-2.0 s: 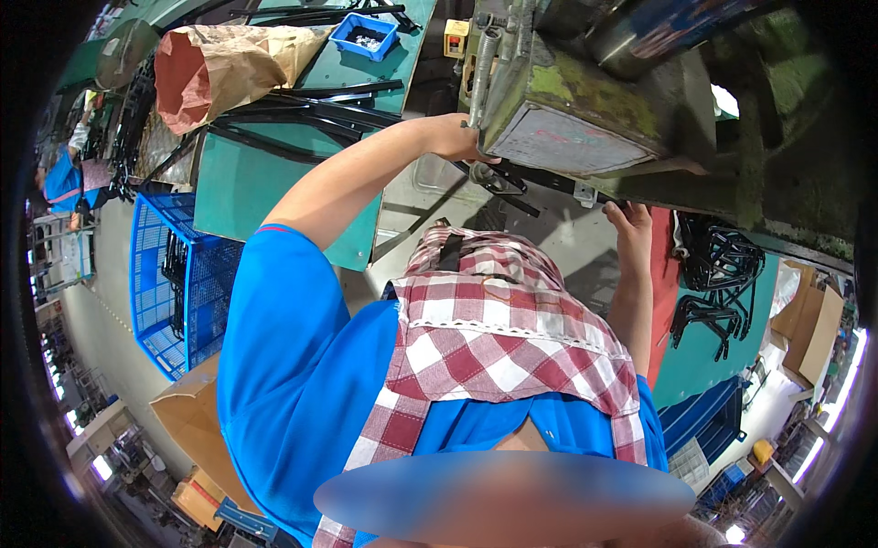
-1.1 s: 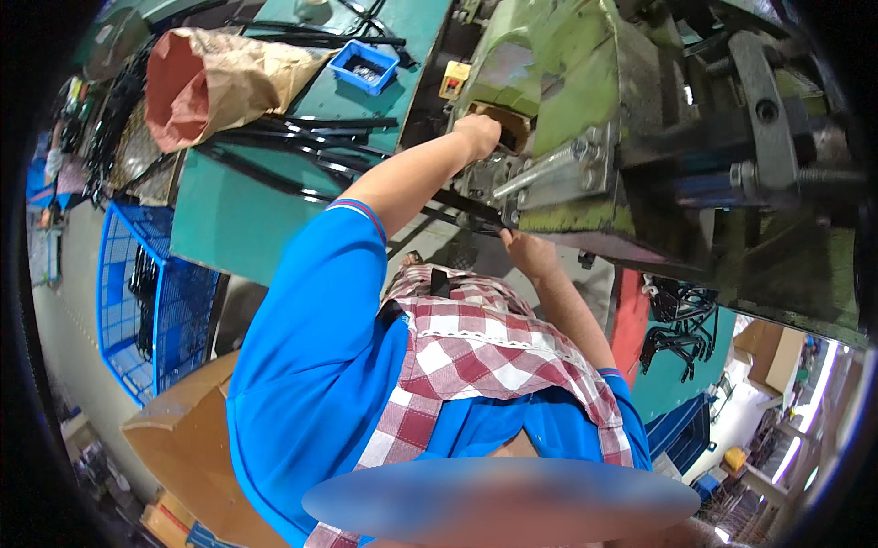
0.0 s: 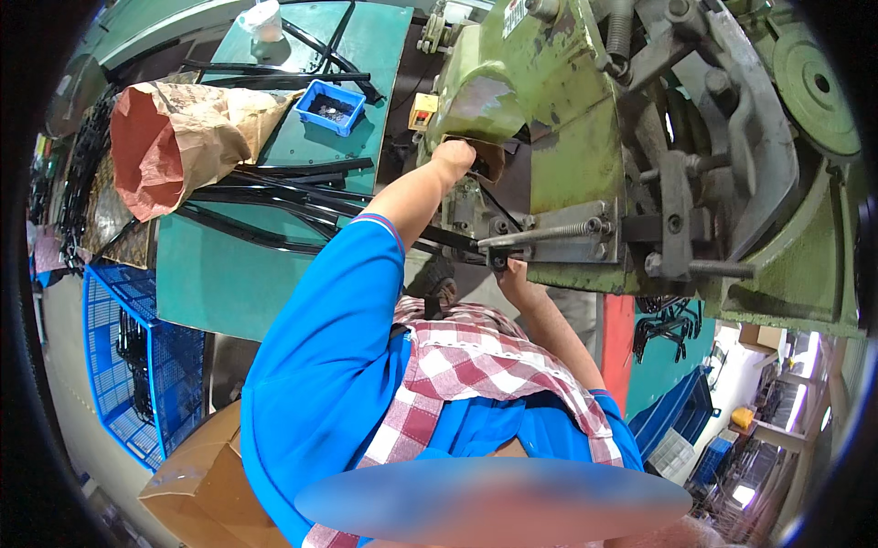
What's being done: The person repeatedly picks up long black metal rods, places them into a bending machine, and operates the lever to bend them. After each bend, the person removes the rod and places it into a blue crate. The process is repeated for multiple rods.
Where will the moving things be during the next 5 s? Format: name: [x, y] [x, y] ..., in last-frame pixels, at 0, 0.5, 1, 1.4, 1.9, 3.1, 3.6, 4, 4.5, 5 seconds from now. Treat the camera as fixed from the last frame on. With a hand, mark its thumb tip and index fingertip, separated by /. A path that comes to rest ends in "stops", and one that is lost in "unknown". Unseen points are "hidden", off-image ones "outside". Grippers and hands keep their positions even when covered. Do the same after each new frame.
black metal H-shaped tube frame: [446, 241] [441, 256] [445, 261] [442, 259] [450, 267] [428, 255] [428, 243] [420, 244] [447, 237] [465, 240]
left hand: [463, 157]/[461, 160] [458, 158]/[457, 159] [448, 156]/[445, 157] [444, 168]/[445, 166] [462, 230]/[461, 229] [476, 241]/[468, 235] [476, 241]/[466, 234] [466, 246]/[451, 238] [470, 244]/[450, 239] [477, 264]/[460, 239]
right hand: [497, 262]/[500, 244] [508, 283]/[515, 262] [505, 276]/[510, 254] [508, 274]/[512, 257] [504, 273]/[507, 256] [484, 245]/[485, 233] [483, 246]/[487, 231] [468, 248]/[475, 231] [491, 249]/[500, 229] [499, 245]/[502, 229]

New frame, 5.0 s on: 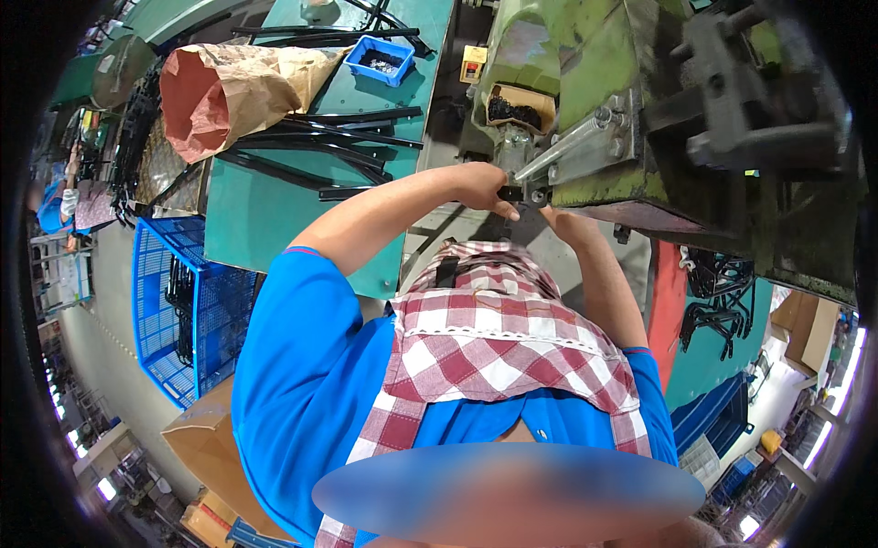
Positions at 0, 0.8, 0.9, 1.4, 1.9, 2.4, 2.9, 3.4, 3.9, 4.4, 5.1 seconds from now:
black metal H-shaped tube frame: [508, 196] [563, 266] [587, 272] [579, 334] [584, 391] [629, 444] [583, 439] [571, 413] hidden hidden hidden
left hand: [513, 220]/[499, 193] [528, 293]/[513, 303] [538, 309]/[523, 311] [533, 361]/[517, 357] [570, 398]/[549, 391] [556, 392]/[562, 391] [511, 318]/[510, 314] [499, 333]/[500, 325] [581, 447]/[595, 449] [600, 367]/[605, 386] [336, 209]/[328, 191]
right hand: [541, 202]/[544, 185] [611, 273]/[609, 265] [623, 290]/[622, 284] [603, 395]/[621, 395] [535, 392]/[548, 386] [571, 434]/[560, 433] [533, 458]/[528, 456] [515, 368]/[512, 368] [536, 336]/[539, 334] [534, 280]/[537, 278] [394, 144]/[393, 129]

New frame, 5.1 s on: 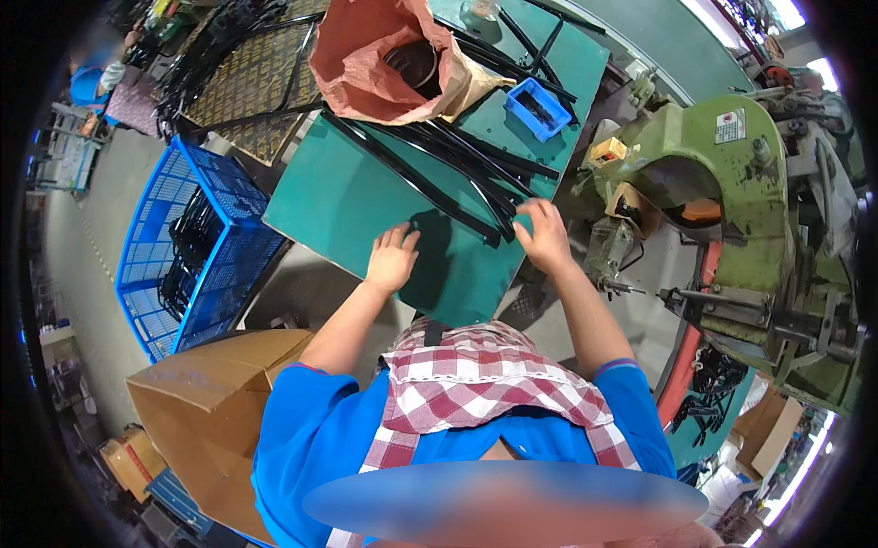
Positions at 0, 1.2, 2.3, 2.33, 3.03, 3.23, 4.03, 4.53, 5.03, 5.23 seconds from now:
black metal H-shaped tube frame: [528, 68] [539, 46] [550, 43] [550, 42] outside outside [379, 192] [302, 315] [310, 323] [312, 332]
curved black metal tube: [528, 45] [528, 45] [528, 45] [528, 45] [528, 45] [528, 45] [528, 45] [528, 45] [578, 0] outside
left hand: [414, 253]/[415, 230] [401, 212]/[396, 190] [405, 214]/[397, 191] [405, 214]/[397, 191] [406, 211]/[398, 190] [406, 209]/[398, 188] [247, 275]/[276, 251] [273, 280]/[300, 283] [285, 285]/[312, 286] [285, 291]/[312, 291]
right hand: [517, 227]/[523, 211] [528, 78]/[543, 62] [532, 76]/[537, 67] [531, 74]/[536, 65] [579, 4]/[587, 13] outside/[608, 1] [476, 143]/[474, 148] [560, 78]/[571, 73] [569, 58]/[577, 66] [516, 42]/[525, 47]

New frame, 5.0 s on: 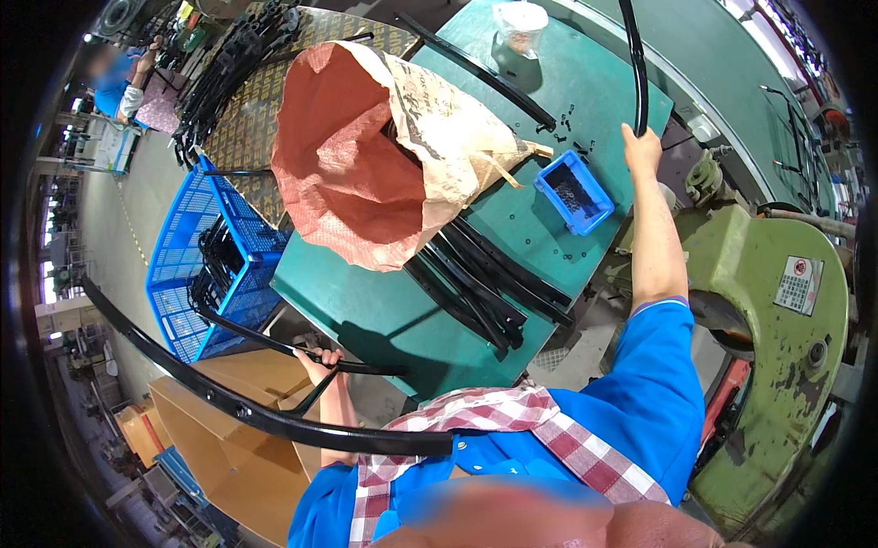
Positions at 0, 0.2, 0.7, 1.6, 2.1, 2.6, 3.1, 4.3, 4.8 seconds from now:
black metal H-shaped tube frame: [313, 395] [314, 402] [337, 437] [389, 474] [388, 523] [386, 502] [384, 503] [382, 511] [385, 513]
curved black metal tube: [638, 62] [526, 50] [456, 69] [370, 103] [305, 139] [309, 73] [327, 77] [374, 169] [386, 190]
black metal tube with hooked crossbar: [483, 74] [483, 74] [451, 96] [335, 181] [269, 245] [234, 217] [222, 233] [283, 283] [302, 290]
left hand: [293, 352]/[318, 356] [293, 357]/[319, 360] [298, 403]/[324, 401] [371, 468]/[385, 457] [368, 510]/[381, 503] [360, 493]/[376, 487] [356, 493]/[372, 485] stops
right hand: [621, 123]/[630, 132] [557, 99]/[569, 104] [527, 118]/[532, 106] outside [429, 171]/[451, 141] [418, 127]/[444, 101] [396, 138]/[423, 131] [432, 213]/[443, 219] [442, 228]/[453, 237]

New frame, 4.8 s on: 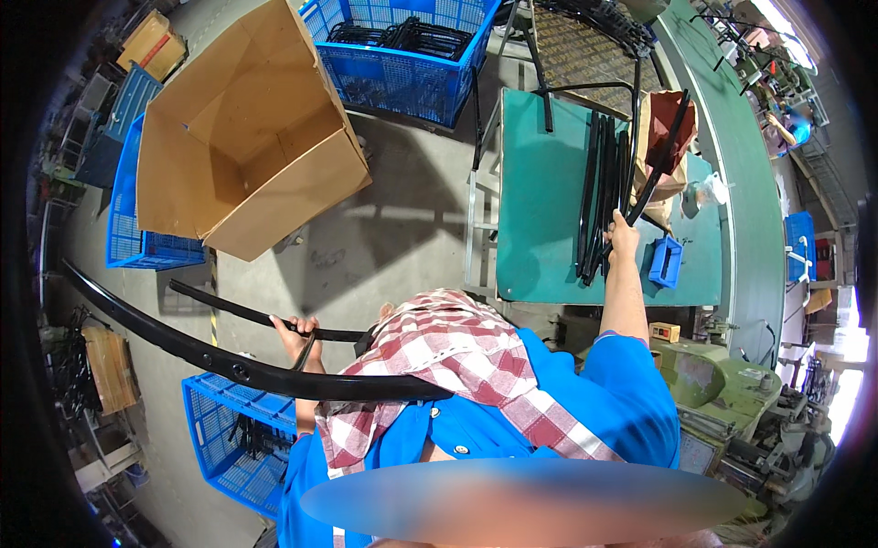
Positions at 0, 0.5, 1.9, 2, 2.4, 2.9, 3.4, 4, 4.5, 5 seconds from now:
black metal H-shaped tube frame: [302, 356] [364, 225] [494, 245] [500, 227] [504, 207] stops
curved black metal tube: [663, 159] [651, 159] [634, 189] [637, 188] [641, 193] [636, 121] [730, 201] [727, 258] [725, 260] [628, 264]
black metal tube with hooked crossbar: [632, 130] [629, 136] [619, 147] [621, 147] [622, 159] [575, 87] [747, 162] [749, 222] [747, 230] [635, 224]
black metal H-shaped tube frame: [528, 62] [528, 62] [528, 62] [528, 62] [536, 60] [532, 36] [526, 22] [604, 64] [590, 71] [602, 51]
left hand: [269, 317]/[292, 323] [308, 214]/[324, 229] [468, 196]/[447, 199] [483, 183]/[464, 180] [545, 124]/[529, 113] [508, 80]/[503, 87] [511, 92]/[505, 89] [538, 149]/[539, 134] [517, 157]/[522, 141] [530, 145]/[534, 130]
right hand: [615, 210]/[615, 221] [611, 213]/[611, 224] [591, 231]/[588, 239] [588, 236]/[585, 243] [575, 237]/[574, 249] [562, 183]/[567, 190] [641, 209]/[640, 207] [642, 256]/[640, 255] [636, 272]/[635, 270] [576, 290]/[578, 296]

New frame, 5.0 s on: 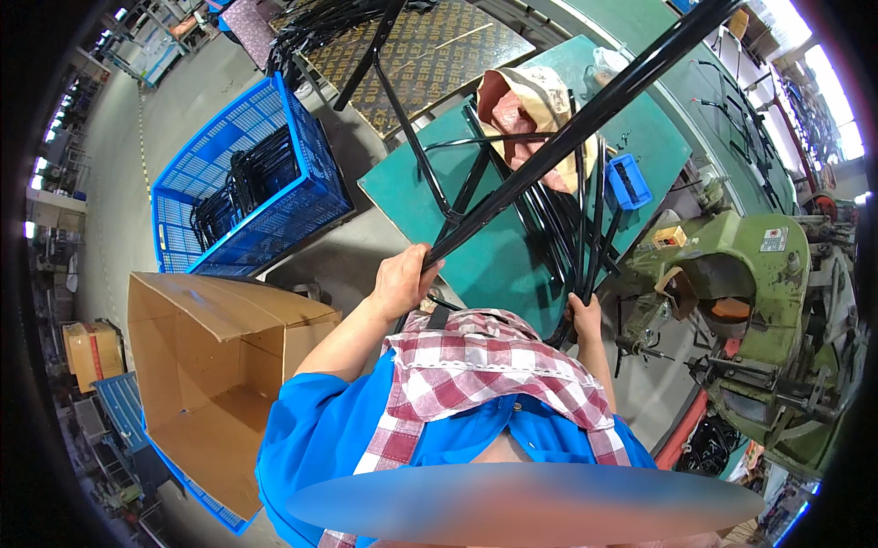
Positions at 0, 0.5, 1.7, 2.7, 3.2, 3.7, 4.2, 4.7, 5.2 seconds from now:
black metal H-shaped tube frame: [466, 308] [466, 308] [466, 308] [466, 308] [466, 308] [466, 308] [466, 308] [466, 308] [481, 323]
black metal tube with hooked crossbar: [576, 185] [557, 205] stops
black metal H-shaped tube frame: [417, 148] [542, 158] [546, 206] [531, 176] [525, 187] [448, 96] [419, 85] stops
left hand: [440, 265]/[430, 252] [521, 281]/[521, 244] [440, 250]/[436, 213] [377, 236]/[385, 217] [397, 232]/[405, 231] [376, 198]/[387, 211] [372, 147]/[380, 159] [414, 199]/[393, 177] [430, 265]/[419, 251]
right hand: [575, 294]/[580, 295] [584, 223]/[586, 207] [644, 269]/[631, 275] [640, 257]/[639, 238] [626, 274]/[630, 262] [606, 228]/[613, 200] [559, 299]/[557, 295] [566, 312]/[571, 304] [557, 317]/[580, 306]

